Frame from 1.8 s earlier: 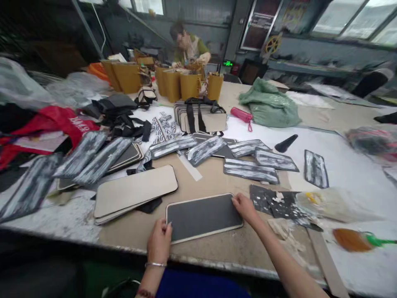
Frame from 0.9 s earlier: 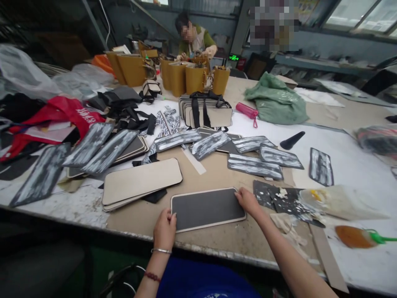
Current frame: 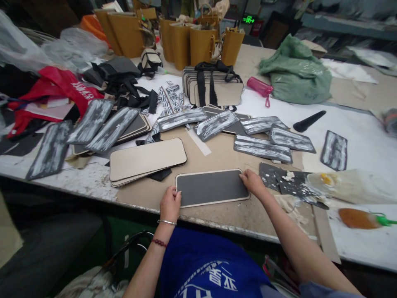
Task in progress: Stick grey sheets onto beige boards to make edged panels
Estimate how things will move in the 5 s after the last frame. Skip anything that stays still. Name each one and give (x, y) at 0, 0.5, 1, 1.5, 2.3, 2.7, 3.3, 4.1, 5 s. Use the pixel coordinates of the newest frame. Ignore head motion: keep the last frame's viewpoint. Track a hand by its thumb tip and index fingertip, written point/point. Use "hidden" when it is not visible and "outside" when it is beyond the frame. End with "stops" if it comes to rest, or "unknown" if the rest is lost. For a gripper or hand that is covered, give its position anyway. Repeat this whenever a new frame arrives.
grey sheet: (212, 187) (211, 188) (215, 187) (212, 190) (210, 195) (210, 191) (211, 190) (215, 186) (224, 185)
beige board: (212, 188) (212, 188) (212, 188) (212, 188) (212, 188) (212, 189) (211, 190) (214, 185) (224, 185)
left hand: (178, 192)/(177, 189) (179, 192)/(178, 189) (187, 189)/(185, 181) (197, 188)/(193, 173) (197, 187)/(194, 173) (171, 184)/(169, 178) (181, 182)/(179, 190) (185, 170)/(184, 176) (121, 173)/(115, 170)
right hand: (241, 175)/(243, 178) (242, 175)/(243, 178) (241, 175)/(243, 177) (230, 174)/(234, 166) (225, 181)/(231, 165) (248, 181)/(245, 180) (242, 184)/(246, 193) (250, 181)/(250, 190) (181, 151)/(182, 152)

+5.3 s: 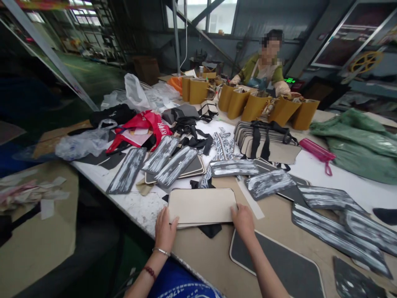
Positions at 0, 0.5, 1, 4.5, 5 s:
beige board: (202, 206) (210, 203) (259, 220) (288, 268) (288, 268)
grey sheet: (372, 232) (372, 232) (372, 232) outside outside
left hand: (176, 217)/(170, 207) (189, 201)/(186, 201) (288, 227)/(258, 211) unknown
right hand: (233, 207)/(236, 205) (241, 208)/(239, 211) (275, 230)/(262, 228) outside unknown

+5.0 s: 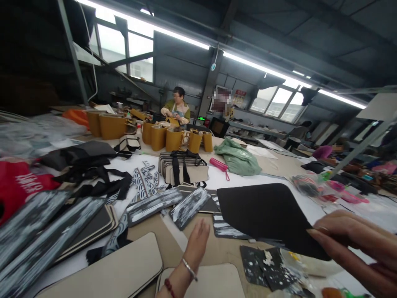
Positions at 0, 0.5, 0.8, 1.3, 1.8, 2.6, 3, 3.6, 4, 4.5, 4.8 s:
grey sheet: (270, 217) (225, 226) (216, 262) (210, 287) (208, 284) (204, 288) stops
left hand: (209, 223)/(205, 218) (175, 231)/(177, 233) (160, 271)/(159, 281) outside outside stops
right hand: (316, 241)/(307, 235) (279, 229)/(279, 236) (261, 266)/(267, 279) (246, 296)/outside (242, 293)/outside (241, 294)/outside stops

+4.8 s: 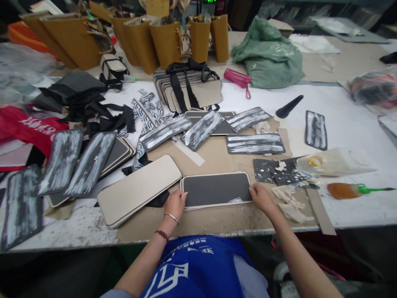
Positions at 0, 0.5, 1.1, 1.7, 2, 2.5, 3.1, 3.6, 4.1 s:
crumpled cream rag: (288, 203) (288, 203) (288, 203) (288, 203) (288, 203) (288, 203) (288, 203) (284, 194) hidden
left hand: (185, 193)/(184, 199) (185, 193)/(184, 199) (185, 193)/(185, 199) (206, 184)/(203, 172) stops
right hand: (251, 189)/(254, 192) (251, 189)/(254, 192) (251, 188)/(254, 192) (251, 189)/(252, 191) (251, 189)/(252, 191) (243, 181)/(247, 177) (226, 176)/(229, 163) (282, 192)/(286, 189) unknown

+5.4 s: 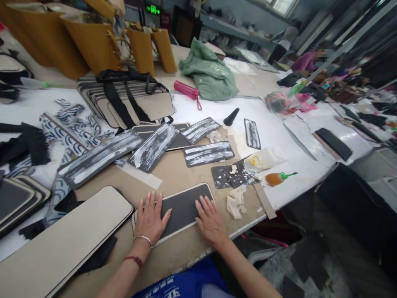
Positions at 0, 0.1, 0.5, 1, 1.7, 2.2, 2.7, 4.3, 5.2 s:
beige board: (65, 243) (65, 243) (65, 243) (65, 243) (69, 244) (19, 284) (18, 282) (160, 244) (180, 215)
beige board: hidden hidden hidden hidden hidden hidden (54, 279) (21, 276) (21, 276)
left hand: (169, 210)/(161, 195) (169, 210)/(161, 195) (166, 210)/(162, 194) (152, 227)/(149, 212) outside outside outside (110, 264)/(103, 273) (140, 218)/(136, 215)
right hand: (203, 214)/(201, 200) (205, 216)/(200, 202) (234, 174)/(232, 171) (233, 147)/(233, 154) (135, 200)/(134, 198) (74, 242)/(80, 238) (91, 244)/(91, 244) (202, 206)/(200, 211) (233, 158)/(231, 158)

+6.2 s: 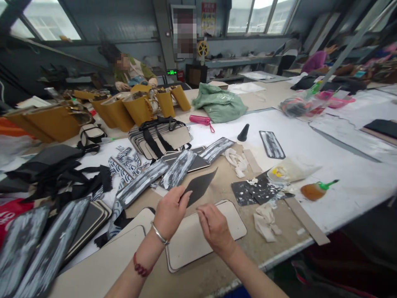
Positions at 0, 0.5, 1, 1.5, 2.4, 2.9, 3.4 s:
grey sheet: (198, 187) (188, 206) (205, 248) (204, 229) stops
left hand: (188, 192)/(184, 201) (155, 228)/(134, 247) (166, 257)/(164, 275) (168, 238)/(167, 249) (171, 238)/(170, 249) stops
right hand: (202, 212)/(197, 213) (224, 184)/(217, 185) (242, 233)/(242, 233) (234, 216)/(237, 213) stops

